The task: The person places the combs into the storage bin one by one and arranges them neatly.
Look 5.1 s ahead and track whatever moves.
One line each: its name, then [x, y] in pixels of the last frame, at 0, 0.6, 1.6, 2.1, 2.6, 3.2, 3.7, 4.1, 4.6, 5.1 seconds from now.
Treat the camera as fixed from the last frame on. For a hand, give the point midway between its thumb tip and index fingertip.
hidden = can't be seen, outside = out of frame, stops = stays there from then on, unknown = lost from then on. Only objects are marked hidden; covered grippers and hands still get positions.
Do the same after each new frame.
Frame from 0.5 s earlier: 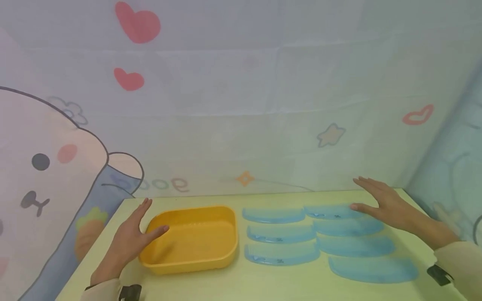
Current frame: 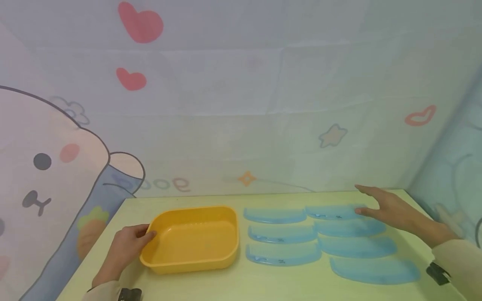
translucent blue comb: [337, 212] [337, 212] [338, 212] [337, 211] [336, 210] [337, 208] [338, 207] [329, 201] [304, 201] [267, 209]
right hand: [346, 196] [343, 200] [347, 207] [345, 209] [343, 210] [344, 210] [345, 206] [336, 204] [312, 205] [280, 208]

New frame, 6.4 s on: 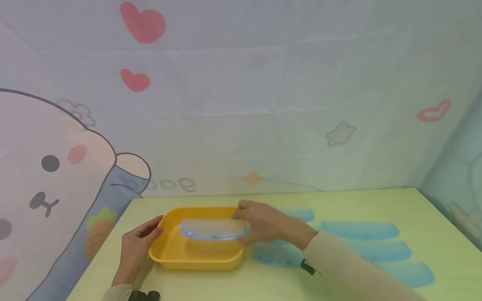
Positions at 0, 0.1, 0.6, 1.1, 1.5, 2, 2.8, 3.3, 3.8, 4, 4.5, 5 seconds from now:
translucent blue comb: [215, 230] [212, 230] [203, 233] [199, 242] [198, 247] [201, 249] stops
right hand: [234, 224] [232, 225] [222, 227] [218, 235] [216, 238] [217, 240] [218, 245] [217, 245] [216, 243] [214, 236] [231, 221] [252, 218]

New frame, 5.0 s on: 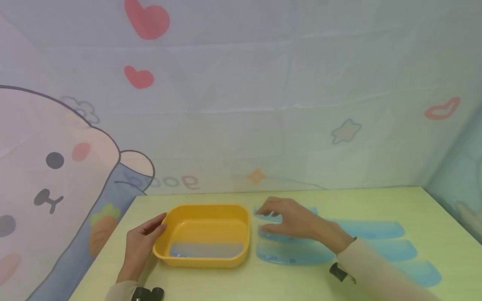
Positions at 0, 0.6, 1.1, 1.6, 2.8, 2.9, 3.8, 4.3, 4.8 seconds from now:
translucent blue comb: [368, 229] [368, 229] [368, 229] [368, 229] [364, 224] [364, 224] [361, 221] [362, 219] [363, 217]
right hand: [256, 218] [292, 214] [322, 211] [342, 214] [365, 222] [365, 221] [369, 223] stops

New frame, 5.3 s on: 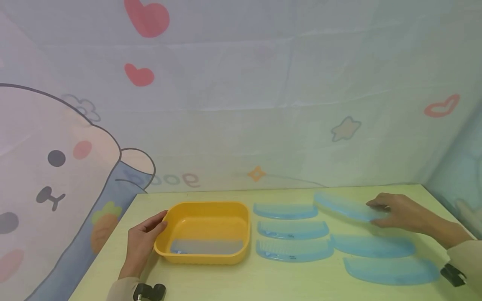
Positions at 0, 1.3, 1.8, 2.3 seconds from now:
translucent blue comb: [350, 209] [281, 208] [256, 213] [234, 216]
right hand: [357, 211] [293, 208] [271, 211] [252, 214]

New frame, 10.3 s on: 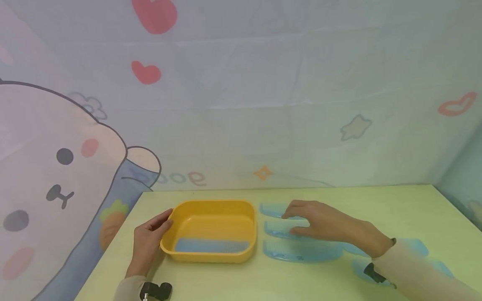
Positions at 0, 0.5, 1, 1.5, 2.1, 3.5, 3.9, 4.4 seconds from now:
translucent blue comb: [407, 247] [407, 247] [407, 247] [407, 247] [382, 250] [380, 241] [383, 237] [384, 232]
right hand: [282, 222] [320, 224] [347, 230] [368, 237] [382, 241] [388, 238] [388, 234] [387, 230]

